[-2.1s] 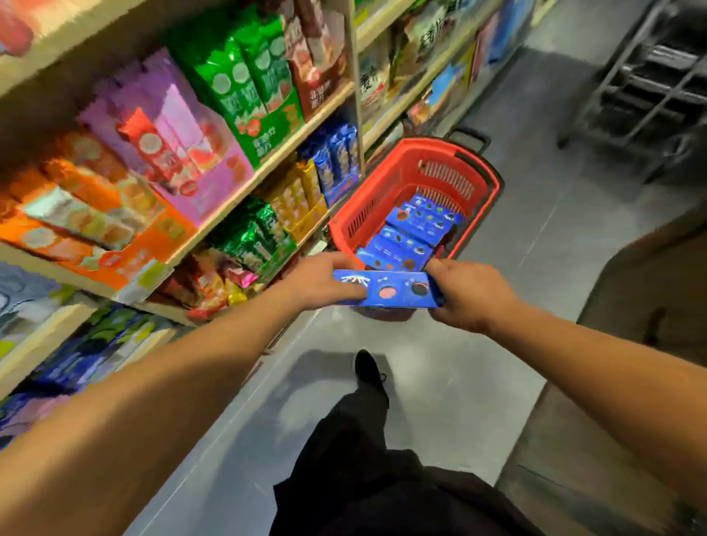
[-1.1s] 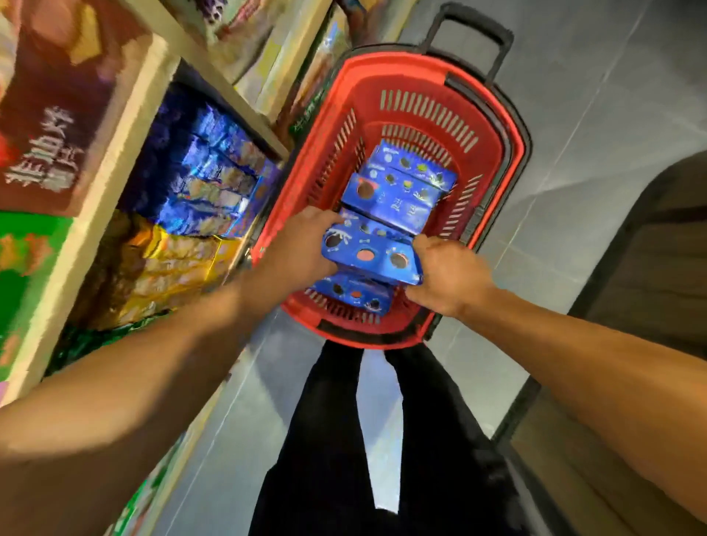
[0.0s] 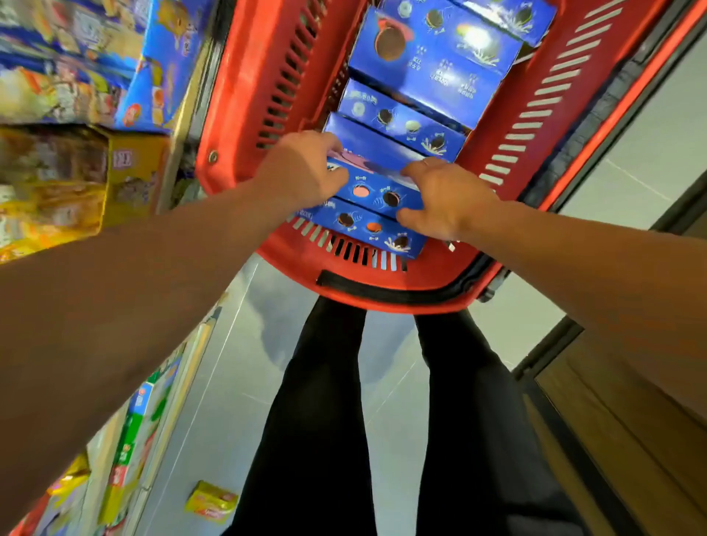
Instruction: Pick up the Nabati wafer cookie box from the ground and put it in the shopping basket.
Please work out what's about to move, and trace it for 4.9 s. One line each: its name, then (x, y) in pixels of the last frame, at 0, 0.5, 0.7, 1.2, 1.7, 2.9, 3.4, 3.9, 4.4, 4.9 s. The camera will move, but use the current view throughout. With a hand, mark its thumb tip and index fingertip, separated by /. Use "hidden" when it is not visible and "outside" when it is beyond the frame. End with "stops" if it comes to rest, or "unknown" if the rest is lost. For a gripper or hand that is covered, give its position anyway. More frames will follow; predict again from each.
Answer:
blue Oreo box with pink cream picture: (365, 189) (370, 210) stops
left hand: (345, 171)/(337, 150) (289, 207)/(239, 79) (265, 489)/(116, 255) unknown
right hand: (399, 209)/(406, 166) (428, 201)/(475, 70) outside/(539, 231) unknown

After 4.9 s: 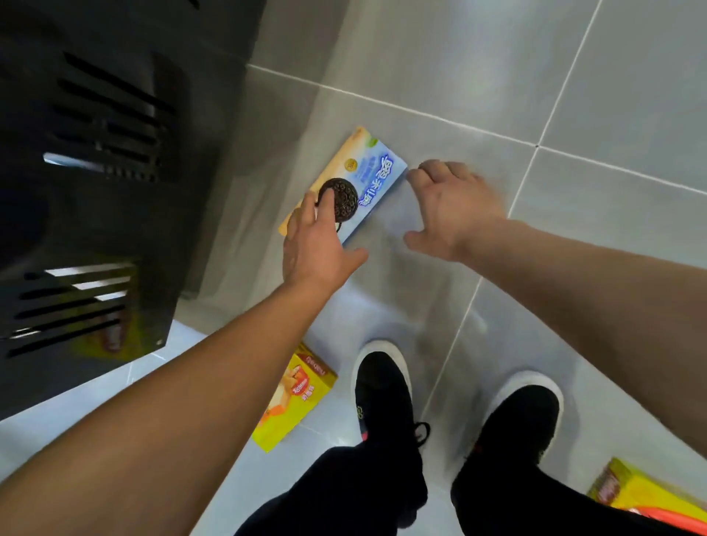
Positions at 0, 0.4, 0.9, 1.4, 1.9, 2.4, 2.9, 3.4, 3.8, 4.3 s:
light blue and yellow Oreo box: (344, 190) (356, 204) (544, 373) hidden hidden hidden hidden hidden hidden hidden
left hand: (363, 252)/(325, 189) (359, 253)/(326, 188) (530, 463)/(558, 363) unknown
right hand: (404, 235)/(412, 173) (411, 241)/(403, 172) (682, 370)/(640, 281) unknown

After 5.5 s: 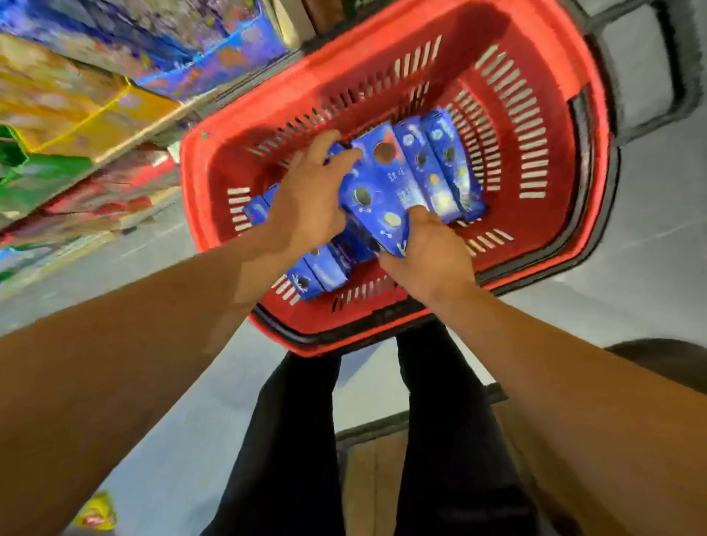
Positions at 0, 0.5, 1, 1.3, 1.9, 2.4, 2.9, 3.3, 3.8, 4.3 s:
light blue and yellow Oreo box: (370, 204) (336, 211) (356, 205) (356, 205) (356, 205) hidden hidden hidden hidden hidden
left hand: (336, 213)/(348, 156) (311, 213)/(310, 179) (245, 271)/(244, 237) (156, 435)/(164, 382) outside outside outside outside outside outside
right hand: (382, 250)/(410, 224) (336, 262)/(353, 226) (308, 289)/(318, 231) (234, 393)/(214, 312) outside outside outside outside outside outside

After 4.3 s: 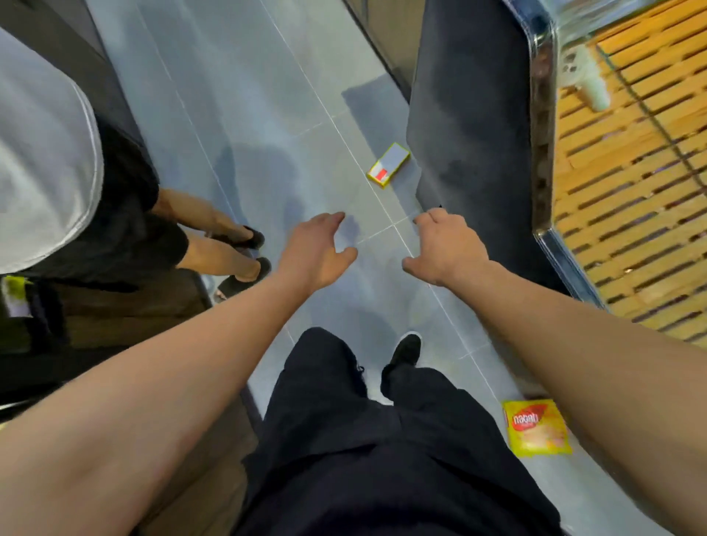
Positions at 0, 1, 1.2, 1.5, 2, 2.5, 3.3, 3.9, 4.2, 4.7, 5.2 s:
yellow Nabati wafer box: (388, 164) (388, 164) (388, 164) (388, 164) (370, 164) (332, 165) (345, 142) (415, 333) (447, 532) outside outside
left hand: (353, 246)/(338, 219) (321, 123)/(318, 112) (330, 148)/(327, 138) (344, 174)/(342, 162) (340, 182)/(342, 162) (319, 165)/(320, 159) (329, 129)/(337, 123) (404, 313)/(421, 311) (448, 503)/(474, 514) outside outside
right hand: (402, 258)/(419, 220) (346, 139)/(357, 128) (357, 164)/(369, 157) (365, 173)/(387, 165) (357, 174)/(375, 164) (332, 159)/(325, 156) (344, 146)/(356, 139) (403, 354)/(425, 352) outside outside outside

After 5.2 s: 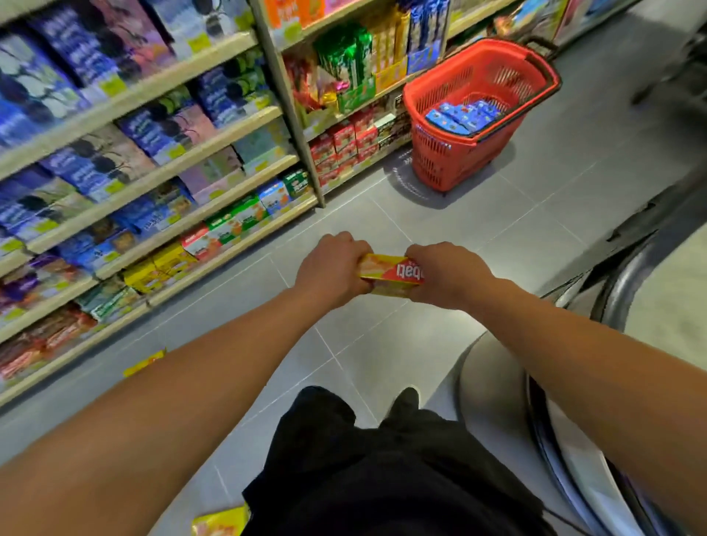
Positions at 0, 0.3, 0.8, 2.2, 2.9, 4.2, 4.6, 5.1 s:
yellow Nabati wafer box: (391, 273) (421, 164) (458, 31) (482, 88) (471, 97) (471, 8) hidden hidden
left hand: (374, 285)/(373, 258) (405, 183)/(406, 168) (443, 56)/(446, 49) (466, 96)/(474, 97) (458, 104)/(461, 104) (375, 92)/(350, 91) (316, 207)/(282, 216) (235, 365)/(206, 399)
right hand: (401, 293)/(404, 265) (428, 191)/(435, 173) (464, 64)/(473, 56) (484, 103)/(488, 103) (469, 110)/(479, 113) (402, 80)/(385, 77) (334, 175)/(303, 175) (243, 321)/(212, 332)

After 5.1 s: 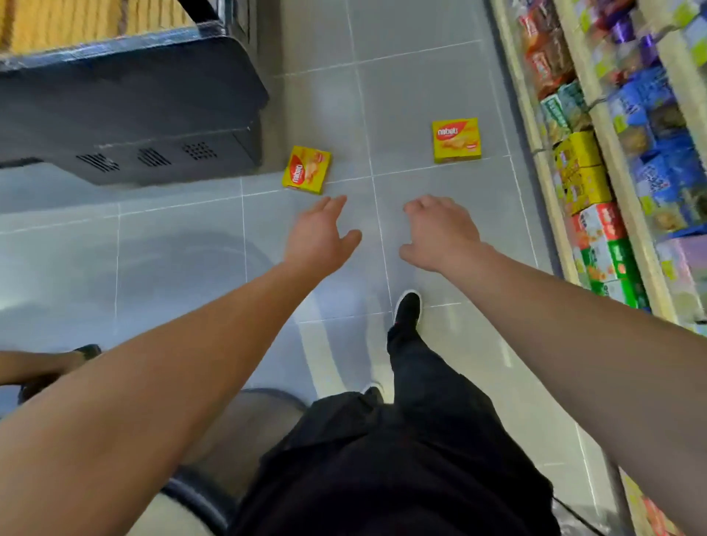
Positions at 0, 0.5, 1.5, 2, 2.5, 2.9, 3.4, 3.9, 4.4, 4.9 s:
yellow Nabati wafer box: (307, 169) (307, 169) (307, 169) (301, 169) (320, 170) (341, 137) (394, 120) (494, 215) (635, 462) outside
left hand: (357, 227)/(340, 192) (295, 127)/(276, 108) (287, 146)/(274, 144) (307, 170)/(298, 181) (318, 173)/(305, 181) (327, 139)/(315, 138) (363, 104)/(362, 105) (472, 176)/(471, 174) (652, 418)/(645, 400) outside
right hand: (404, 247)/(409, 211) (344, 121)/(341, 99) (306, 131)/(307, 121) (323, 163)/(319, 151) (335, 162)/(343, 152) (356, 123)/(371, 126) (411, 105)/(418, 113) (521, 218)/(536, 236) (684, 519)/(676, 527) outside

